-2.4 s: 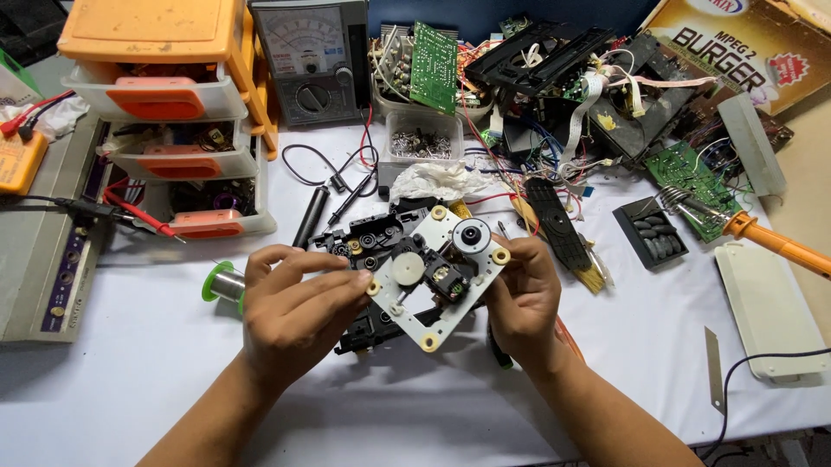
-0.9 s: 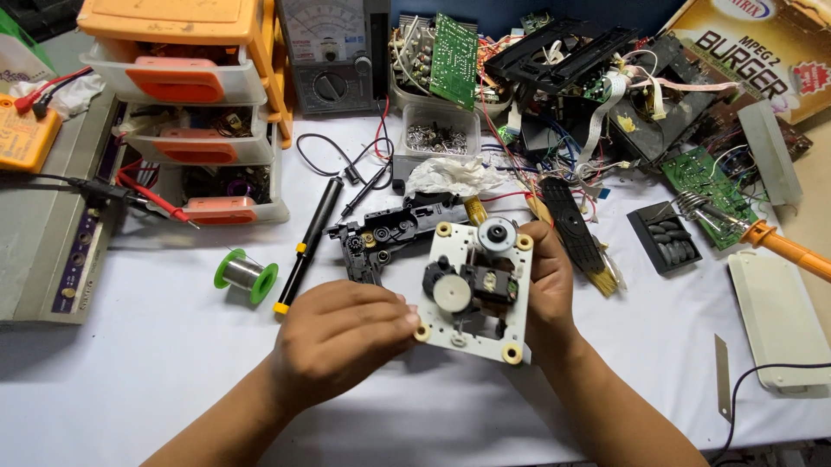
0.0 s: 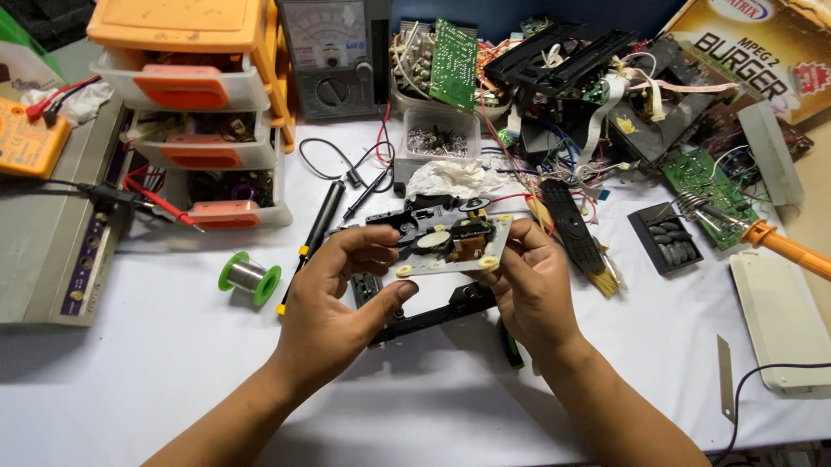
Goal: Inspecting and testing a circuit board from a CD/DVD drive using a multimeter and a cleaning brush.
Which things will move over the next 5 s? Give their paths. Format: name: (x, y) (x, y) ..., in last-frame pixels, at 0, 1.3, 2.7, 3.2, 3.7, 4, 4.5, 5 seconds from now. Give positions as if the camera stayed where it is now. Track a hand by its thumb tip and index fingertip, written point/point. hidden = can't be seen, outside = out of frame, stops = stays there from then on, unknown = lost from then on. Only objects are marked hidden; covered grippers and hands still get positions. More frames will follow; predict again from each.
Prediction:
metal drive mechanism with green circuit board: (454, 246) (415, 227) (469, 201) (464, 201) (455, 205) (455, 208) (476, 200) (562, 163)
left hand: (410, 288)/(391, 237) (399, 222)/(392, 210) (418, 253)/(413, 204) (415, 256)/(413, 205) (412, 250)/(412, 206) (408, 248)/(410, 207) (406, 254)/(411, 209) (417, 324)/(437, 307)
right hand: (491, 244)/(497, 238) (464, 256)/(473, 238) (475, 246)/(476, 249) (476, 244)/(478, 244) (476, 246)/(477, 247) (474, 247)/(477, 248) (518, 225)/(518, 219) (599, 195)/(603, 194)

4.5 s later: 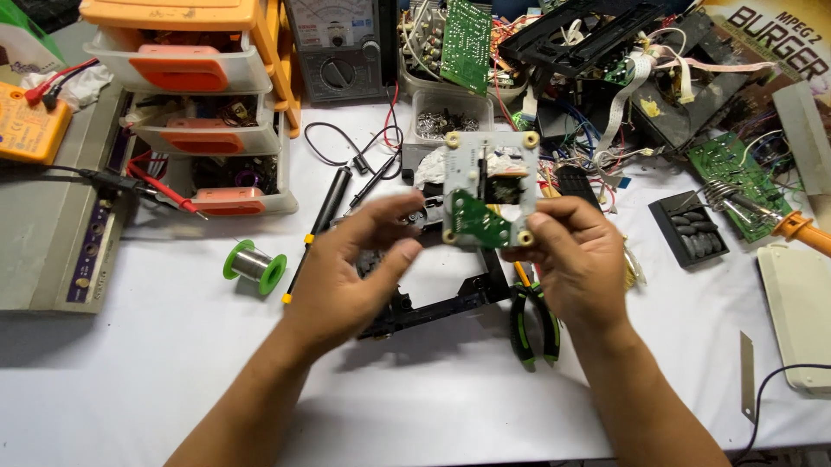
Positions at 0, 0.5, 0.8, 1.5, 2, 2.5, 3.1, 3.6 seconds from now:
metal drive mechanism with green circuit board: (490, 189) (584, 150) (612, 143) (646, 132) (755, 112) (637, 143) (477, 231) (439, 265)
black plastic drive chassis: (432, 270) (426, 253) (434, 255) (433, 166) (551, 33) (559, 27) (537, 39) (537, 39)
left hand: (413, 248)/(420, 200) (425, 318)/(447, 300) (426, 317)/(444, 306) (380, 241)/(408, 216) (481, 76)/(514, 76) (504, 71)/(536, 50) (414, 136)/(432, 74) (329, 310)/(323, 248)
right hand: (534, 216)/(534, 210) (623, 185)/(627, 184) (648, 182)/(649, 178) (680, 173)/(680, 173) (767, 175)/(775, 172) (675, 189)/(676, 182) (520, 237)/(517, 236) (478, 252)/(471, 259)

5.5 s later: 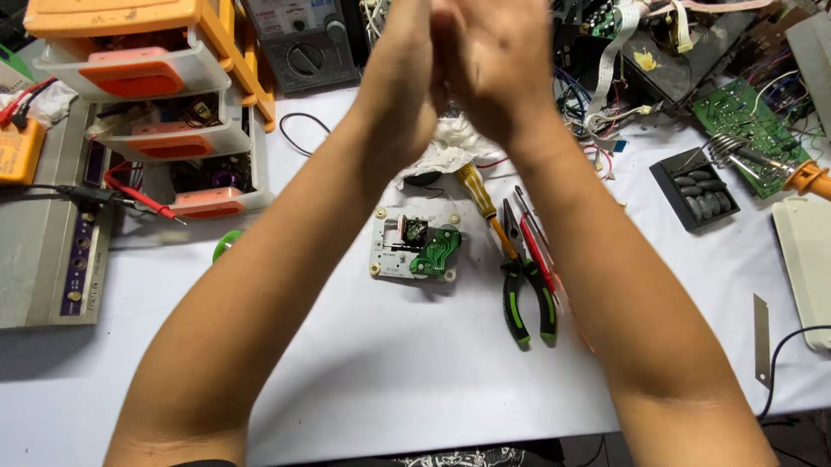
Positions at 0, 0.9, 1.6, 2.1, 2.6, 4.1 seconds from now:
black plastic drive chassis: (558, 26) (504, 60) (503, 36) outside outside outside
crumpled white tissue: (448, 147) (448, 147) (448, 147) (448, 147) (448, 147) (413, 84)
left hand: outside (342, 220)/(334, 155) (334, 253)/(329, 205) (323, 258)/(317, 210) (316, 257)/(307, 206) (301, 177)/(299, 129)
right hand: (443, 8)/(437, 4) (516, 143)/(526, 92) (526, 79)/(516, 72) (525, 39)/(530, 18) (507, 14)/outside (436, 82)/(445, 87)

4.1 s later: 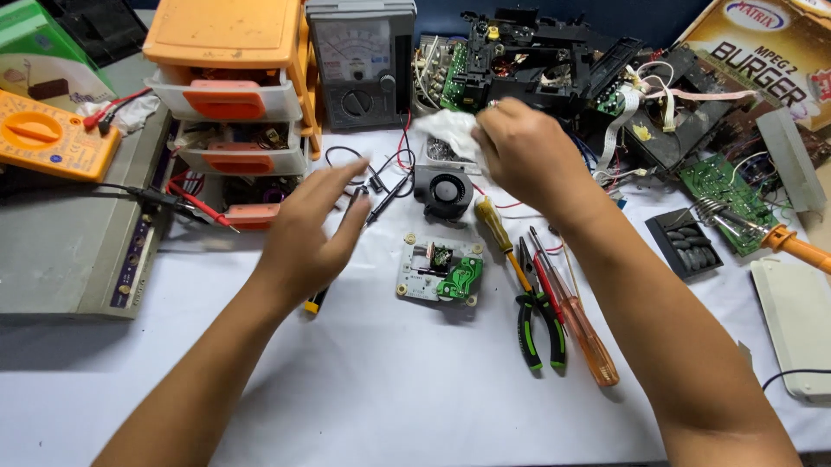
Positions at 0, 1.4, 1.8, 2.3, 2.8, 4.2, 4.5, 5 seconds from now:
crumpled white tissue: (451, 132) (520, 64) stops
black and yellow desoldering pump: (316, 298) (316, 298) (348, 250) (366, 249) (355, 256) (356, 257) (355, 259) (348, 258)
orange soldering iron: (792, 245) (792, 245) (792, 245) (792, 245) (792, 245) hidden outside (793, 247)
left hand: (368, 198)/(371, 159) (363, 209)/(356, 179) (310, 254)/(360, 249) (328, 250)/(356, 246) (327, 260)/(342, 260) (332, 261)/(343, 260) (329, 268)/(345, 265) (336, 269)/(346, 255)

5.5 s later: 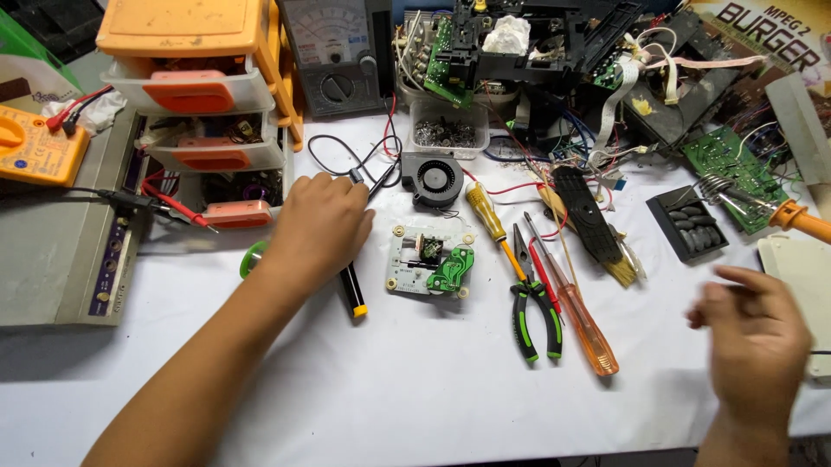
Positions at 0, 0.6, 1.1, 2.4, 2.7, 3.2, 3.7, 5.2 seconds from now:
black multimeter probe: (379, 183) (373, 171) (376, 183) (350, 185) (340, 185) (348, 189) (350, 188) (357, 195)
black blower fan: (432, 179) (423, 174) (426, 170) (196, 1) stops
flat black plastic piece: (586, 214) (586, 214) (586, 214) (586, 214) (586, 214) (586, 214) (586, 214) (593, 195)
translucent orange screwdriver: (578, 306) (578, 306) (578, 306) (578, 306) (578, 306) (578, 306) (583, 307) (610, 325)
left hand: (369, 214)/(352, 210) (364, 196)/(361, 188) (380, 199)/(381, 187) (359, 200)/(356, 182) (355, 198)/(352, 180) (360, 202)/(356, 185) (364, 203)/(360, 185) (371, 209)/(368, 192)
right hand: (711, 283)/(721, 270) (409, 199)/(444, 164) (408, 188)/(448, 150) unknown

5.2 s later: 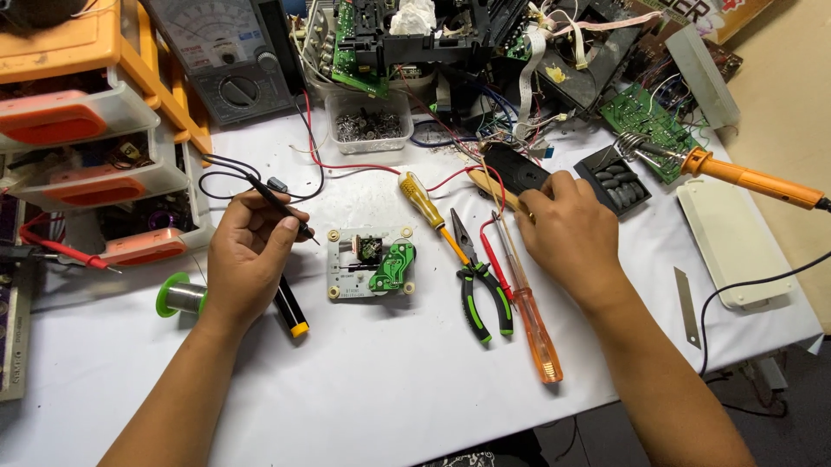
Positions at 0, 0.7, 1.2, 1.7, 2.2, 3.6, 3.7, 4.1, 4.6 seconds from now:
wooden cleaning brush: (519, 205) (560, 223) (433, 362) stops
yellow screwdriver: (438, 223) (438, 223) (438, 223) (430, 213) (458, 254) (360, 381) stops
red multimeter probe: (496, 266) (496, 266) (496, 266) (496, 266) (496, 266) (496, 266) (489, 250) (494, 242) (490, 167)
right hand: (524, 214)/(528, 203) (559, 242)/(564, 240) (446, 365)/(440, 371) (431, 221)/(432, 175) (465, 284)/(446, 241) (502, 256)/(492, 226) (498, 258)/(488, 231) (488, 242)/(486, 205) (492, 162)/(490, 109)

